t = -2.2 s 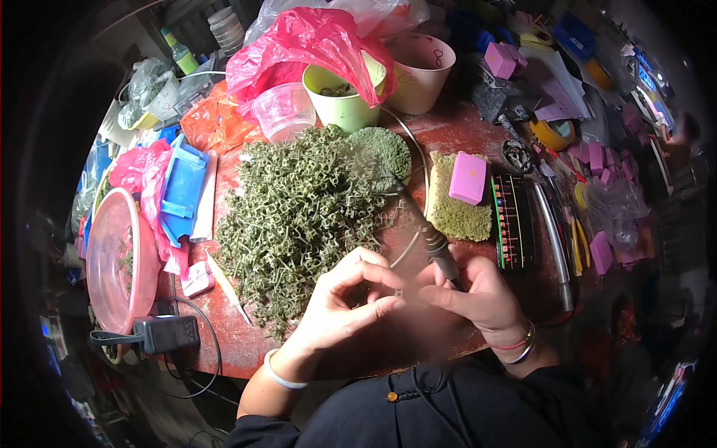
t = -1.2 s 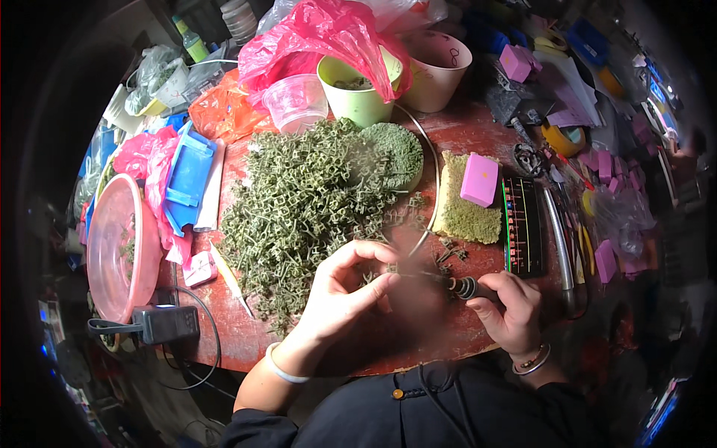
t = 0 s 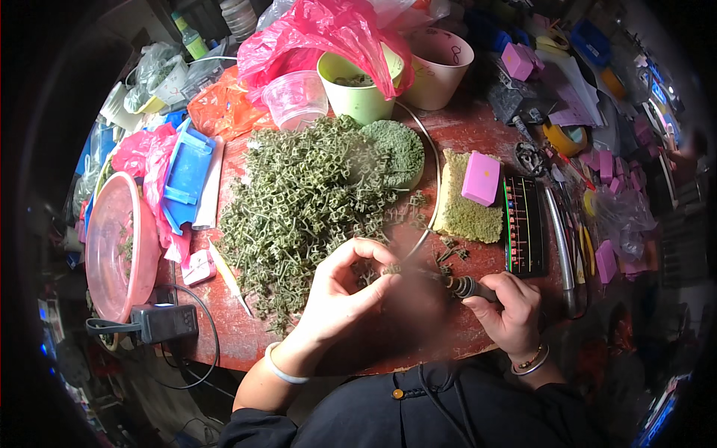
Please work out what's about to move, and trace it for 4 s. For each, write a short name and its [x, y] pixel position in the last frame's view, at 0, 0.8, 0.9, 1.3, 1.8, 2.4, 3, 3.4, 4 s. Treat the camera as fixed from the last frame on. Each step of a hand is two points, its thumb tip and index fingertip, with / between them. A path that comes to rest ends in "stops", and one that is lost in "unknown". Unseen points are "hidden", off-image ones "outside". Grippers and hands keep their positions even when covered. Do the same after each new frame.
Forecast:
soldering iron: [462, 287] [503, 256] [486, 269] [458, 272] [432, 268] [442, 262] [419, 291] [434, 284] [472, 291]
small green molded piece cluster: [383, 271] [380, 267] [380, 269] [382, 274] [392, 288] [395, 291] [395, 293] [395, 294] [397, 281]
left hand: [394, 280]/[389, 261] [389, 276]/[381, 255] [385, 276]/[379, 254] [388, 282]/[383, 261] [402, 300]/[406, 282] [404, 304]/[404, 287] [404, 306]/[404, 285] [402, 300]/[403, 280] [398, 292]/[405, 273]
right hand: [461, 298]/[485, 288] [498, 269]/[516, 267] [484, 283]/[505, 275] [453, 289]/[469, 278] [428, 290]/[428, 276] [432, 285]/[437, 284] [420, 304]/[421, 280] [430, 296]/[435, 279] [463, 306]/[490, 293]

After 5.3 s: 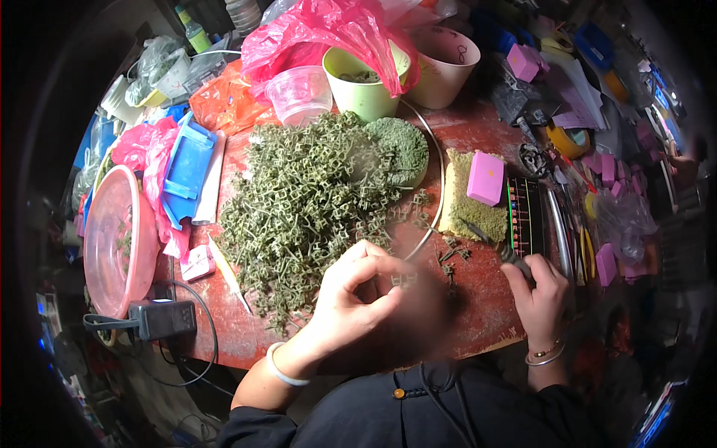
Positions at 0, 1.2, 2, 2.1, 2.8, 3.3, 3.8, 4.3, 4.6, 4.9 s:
soldering iron: [506, 253] [464, 298] [475, 297] [475, 297] [387, 185] [438, 240] [512, 247] [477, 284] [469, 286] [466, 284]
small green molded piece cluster: [402, 279] [405, 287] [404, 284] [403, 283] [369, 278] [382, 276] [379, 275] [374, 268] stops
left hand: [400, 291]/[407, 272] [399, 297]/[413, 279] [397, 294]/[409, 276] [396, 295]/[408, 276] [378, 267]/[380, 272] [397, 280]/[401, 260] [396, 281]/[394, 259] [389, 277]/[386, 254] stops
right hand: [500, 268]/[522, 271] [456, 314]/[487, 300] [465, 312]/[495, 299] [464, 311]/[496, 299] [419, 208]/[425, 191] [417, 283]/[434, 266] [516, 258]/[530, 254] [472, 298]/[493, 283] [464, 299]/[488, 285] [463, 298]/[487, 285]

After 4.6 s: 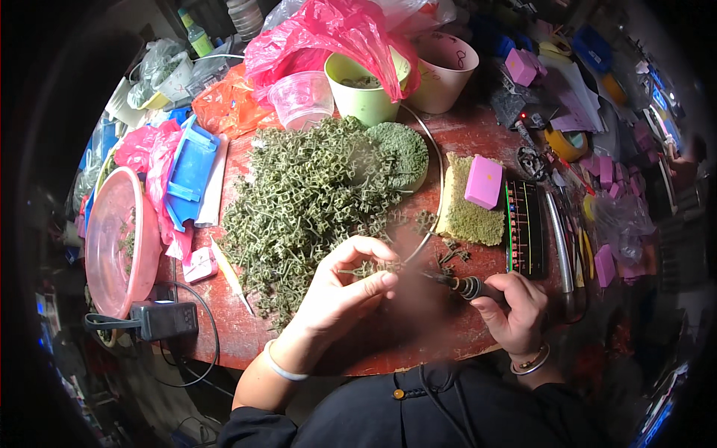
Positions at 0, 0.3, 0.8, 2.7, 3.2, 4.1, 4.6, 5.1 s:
soldering iron: [469, 287] [467, 286] [471, 287] [459, 292] [506, 251] [469, 292] [471, 288] [434, 279]
small green molded piece cluster: [376, 269] [378, 269] [379, 270] [388, 279] [394, 279] [395, 281] [399, 283] [407, 288]
left hand: [394, 279]/[387, 256] [394, 280]/[387, 258] [392, 280]/[386, 259] [395, 287]/[397, 270] [401, 286]/[401, 269] [398, 288]/[399, 273] [400, 290]/[401, 276] [402, 298]/[404, 280]
right hand: [465, 300]/[488, 286] [464, 299]/[487, 286] [467, 299]/[490, 287] [457, 305]/[482, 294] [507, 265]/[525, 264] [466, 304]/[491, 293] [463, 303]/[484, 288] [428, 293]/[434, 272]

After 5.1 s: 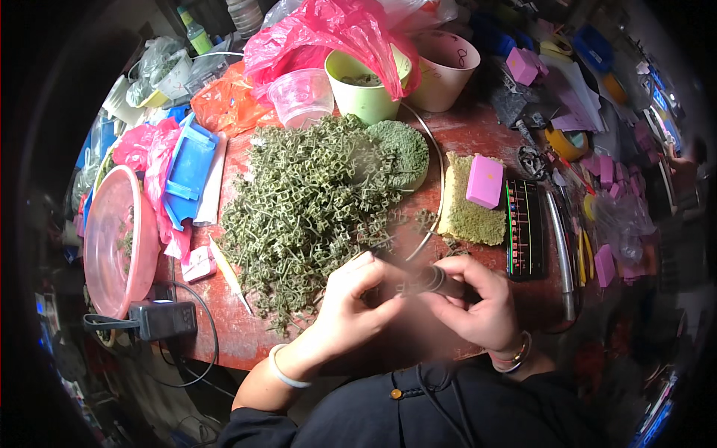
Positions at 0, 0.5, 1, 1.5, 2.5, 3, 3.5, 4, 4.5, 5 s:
soldering iron: [432, 279] [397, 208] [444, 209] [457, 242] [463, 287] [461, 287] [464, 285] [470, 288] [503, 257] [472, 292]
small green molded piece cluster: [406, 288] [367, 280] [372, 269] [373, 278] [377, 272] [378, 272] [379, 273] [379, 272] [387, 273] [392, 276]
left hand: [401, 298]/[402, 280] [396, 285]/[384, 289] [397, 277]/[390, 261] [401, 288]/[399, 263] [396, 279]/[387, 263] [398, 281]/[390, 267] [395, 280]/[389, 265] [398, 281]/[389, 264] [398, 285]/[393, 264] [399, 288]/[396, 269]
right hand: [426, 293]/[432, 272] [419, 238]/[431, 216] [439, 234]/[452, 233] [443, 270]/[459, 268] [461, 300]/[485, 285] [458, 300]/[483, 288] [461, 299]/[485, 286] [466, 300]/[490, 288] [504, 272]/[522, 270] [468, 305]/[493, 290]

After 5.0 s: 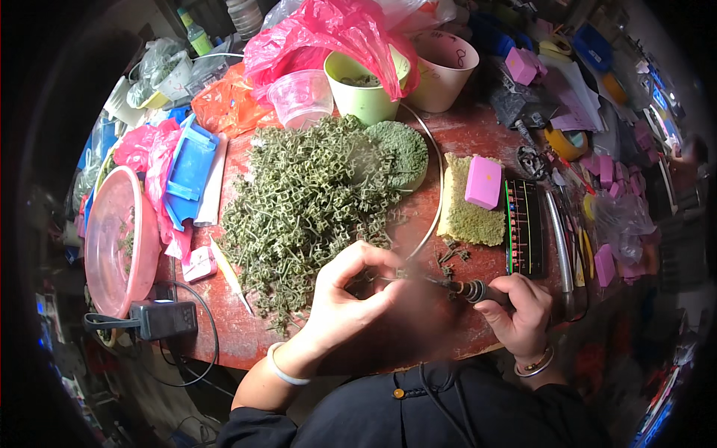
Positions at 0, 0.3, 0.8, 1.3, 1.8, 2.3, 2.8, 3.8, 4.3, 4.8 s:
soldering iron: [473, 291] [467, 291] [467, 290] [446, 281] [444, 283] [450, 281] [434, 283] [501, 255] [480, 291] [474, 292]
small green molded piece cluster: [392, 276] [392, 276] [391, 277] [401, 293] [400, 296] [401, 300] [396, 304] [382, 280] stops
left hand: [400, 287]/[397, 268] [399, 286]/[397, 269] [400, 285]/[399, 269] [405, 302]/[415, 283] [413, 306]/[411, 290] [413, 308]/[418, 294] [408, 315]/[418, 291] [399, 296]/[393, 272] stops
right hand: [469, 304]/[494, 290] [462, 305]/[489, 291] [462, 303]/[488, 291] [429, 304]/[437, 287] [425, 307]/[431, 289] [427, 313]/[434, 298] [423, 314]/[428, 294] [498, 268]/[517, 257] [471, 307]/[498, 293] [465, 307]/[494, 295]

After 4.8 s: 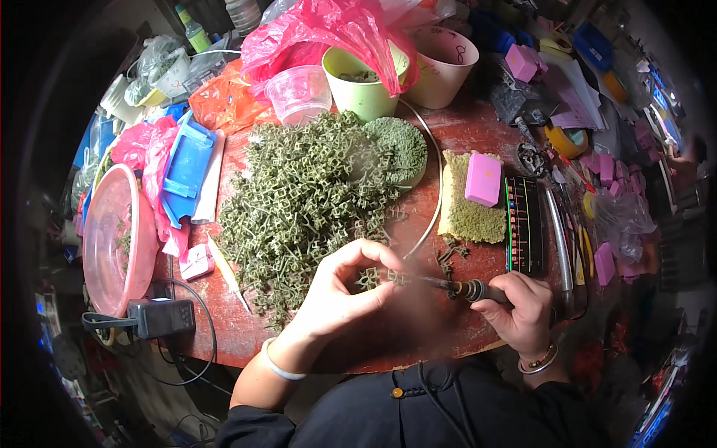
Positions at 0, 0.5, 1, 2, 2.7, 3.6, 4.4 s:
soldering iron: [474, 290] [473, 290] [474, 289] [475, 295] [470, 293] [479, 296] [471, 271]
right hand: [464, 306]/[494, 294] [464, 307]/[494, 293] [466, 304]/[496, 294] [465, 311]/[495, 296] [461, 311]/[492, 295] [468, 312]/[498, 298] [459, 289]/[471, 277]

